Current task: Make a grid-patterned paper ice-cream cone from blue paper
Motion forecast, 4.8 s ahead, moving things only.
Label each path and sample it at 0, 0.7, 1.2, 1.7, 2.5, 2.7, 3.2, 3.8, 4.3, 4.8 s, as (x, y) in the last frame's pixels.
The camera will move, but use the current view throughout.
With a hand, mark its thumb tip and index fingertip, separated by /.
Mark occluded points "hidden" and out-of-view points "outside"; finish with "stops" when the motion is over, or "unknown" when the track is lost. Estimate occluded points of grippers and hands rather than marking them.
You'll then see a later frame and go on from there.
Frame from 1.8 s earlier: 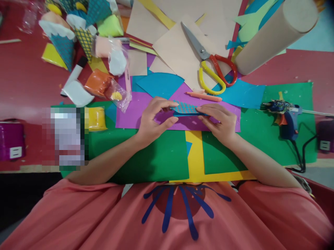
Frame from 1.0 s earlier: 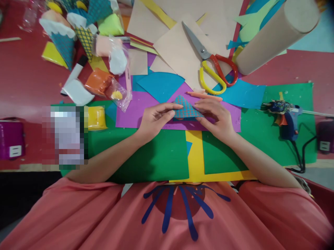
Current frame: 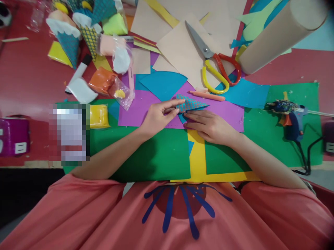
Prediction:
blue paper cone with orange grid pattern: (188, 107) (189, 109) (190, 108) (189, 109) (189, 110) (189, 111) (187, 109) (195, 93) (199, 102) (188, 117)
left hand: (181, 109)/(185, 100) (177, 108)/(186, 101) (178, 109)/(188, 103) (176, 111)/(186, 107) (178, 112)/(189, 106) (181, 114)/(192, 109) (186, 116)/(192, 108) (187, 105)/(185, 91) (192, 121)/(200, 117) (189, 111)/(199, 95)
right hand: (195, 128)/(184, 125) (197, 131)/(183, 127) (194, 128)/(182, 126) (194, 129)/(183, 127) (196, 128)/(185, 122) (195, 125)/(187, 123) (195, 121)/(190, 121) (204, 91)/(196, 90) (205, 93)/(193, 89) (187, 116)/(181, 113)

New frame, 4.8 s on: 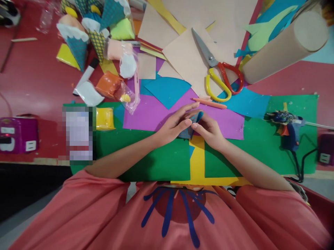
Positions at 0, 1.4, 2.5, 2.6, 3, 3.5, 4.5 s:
blue paper cone with orange grid pattern: (191, 126) (192, 130) (189, 134) stops
left hand: (192, 121)/(202, 105) (197, 124)/(191, 119) stops
right hand: (190, 125)/(184, 120) (199, 113)/(190, 115) (198, 113)/(193, 116) (198, 113)/(194, 116) (197, 113)/(193, 116) (198, 113)/(193, 117) (200, 111)/(195, 117)

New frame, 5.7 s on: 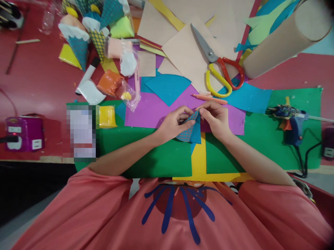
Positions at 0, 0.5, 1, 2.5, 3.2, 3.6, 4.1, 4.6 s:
blue paper cone with orange grid pattern: (191, 129) (191, 129) (190, 131) (187, 126) (184, 131) stops
left hand: (200, 123)/(191, 117) (200, 122)/(191, 117) (200, 120)/(193, 119) (193, 115)/(187, 111) (194, 117)/(187, 117) (191, 110)/(185, 116) (189, 111)/(185, 117) (188, 106)/(186, 116)
right hand: (199, 108)/(197, 112) (198, 108)/(198, 112) (197, 107)/(197, 112) (185, 122)/(190, 118) (183, 129)/(190, 123) (182, 129)/(189, 124) (183, 127)/(189, 123) (184, 126)/(190, 122)

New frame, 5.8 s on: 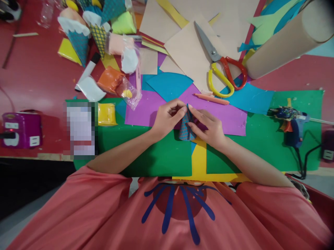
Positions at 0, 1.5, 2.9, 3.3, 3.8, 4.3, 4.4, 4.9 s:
blue paper cone with orange grid pattern: (187, 126) (188, 127) (191, 127) (195, 129) (197, 132) (202, 129) (202, 127) (203, 119)
left hand: (191, 105)/(185, 113) (190, 105)/(186, 113) (192, 104)/(189, 112) (193, 107)/(193, 112) (193, 109)/(194, 113) (198, 114)/(190, 115) (196, 111)/(189, 113) (194, 109)/(188, 110)
right hand: (189, 124)/(184, 105) (189, 124)/(182, 109) (192, 120)/(184, 115) (194, 112)/(192, 117) (188, 121)/(189, 124) (191, 125)/(190, 122) (192, 126)/(190, 119) (197, 117)/(192, 111)

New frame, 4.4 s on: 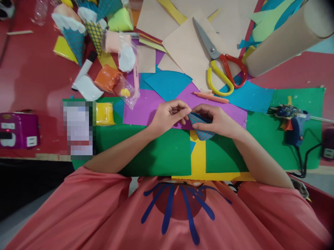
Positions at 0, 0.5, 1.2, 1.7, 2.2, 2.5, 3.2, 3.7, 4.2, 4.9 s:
blue paper cone with orange grid pattern: (201, 126) (202, 118) (202, 117) (202, 118) (202, 118) (198, 108) (199, 103) (200, 103) (195, 115) (191, 126)
left hand: (195, 110)/(188, 112) (193, 107)/(187, 109) (192, 109)/(187, 109) (192, 109)/(187, 109) (195, 111)/(189, 111) (187, 103)/(183, 103) (183, 105)/(190, 102) (185, 113)/(196, 110) (189, 118)/(195, 104) (198, 120)/(188, 121)
right hand: (191, 125)/(189, 118) (196, 115)/(191, 109) (196, 113)/(188, 111) (196, 111)/(191, 107) (195, 113)/(191, 109) (211, 96)/(213, 96) (206, 98)/(212, 99) (210, 96)/(212, 101) (200, 109)/(205, 110) (195, 117)/(196, 115)

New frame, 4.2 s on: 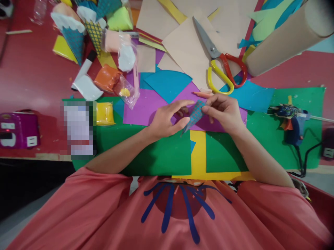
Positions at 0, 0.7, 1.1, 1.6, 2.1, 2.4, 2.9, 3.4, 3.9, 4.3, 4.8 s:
blue paper cone with orange grid pattern: (195, 115) (192, 126) (192, 128) (186, 110) (184, 104) (188, 104) (189, 105) (187, 101) stops
left hand: (189, 118)/(195, 104) (198, 120)/(188, 121) (198, 119)/(188, 120) (187, 100)/(179, 106) (176, 101)/(173, 105) (182, 105)/(174, 109) (182, 108)/(180, 110) (181, 100)/(173, 106) (182, 101)/(175, 105) (182, 104)/(184, 91) (189, 107)/(188, 103)
right hand: (200, 108)/(206, 109) (195, 117)/(196, 115) (194, 116)/(194, 114) (189, 116)/(193, 105) (190, 119)/(189, 104) (195, 116)/(191, 100) (197, 116)/(194, 104) (195, 119)/(192, 103) (198, 115)/(190, 107) (200, 110)/(194, 101) (199, 111)/(196, 102)

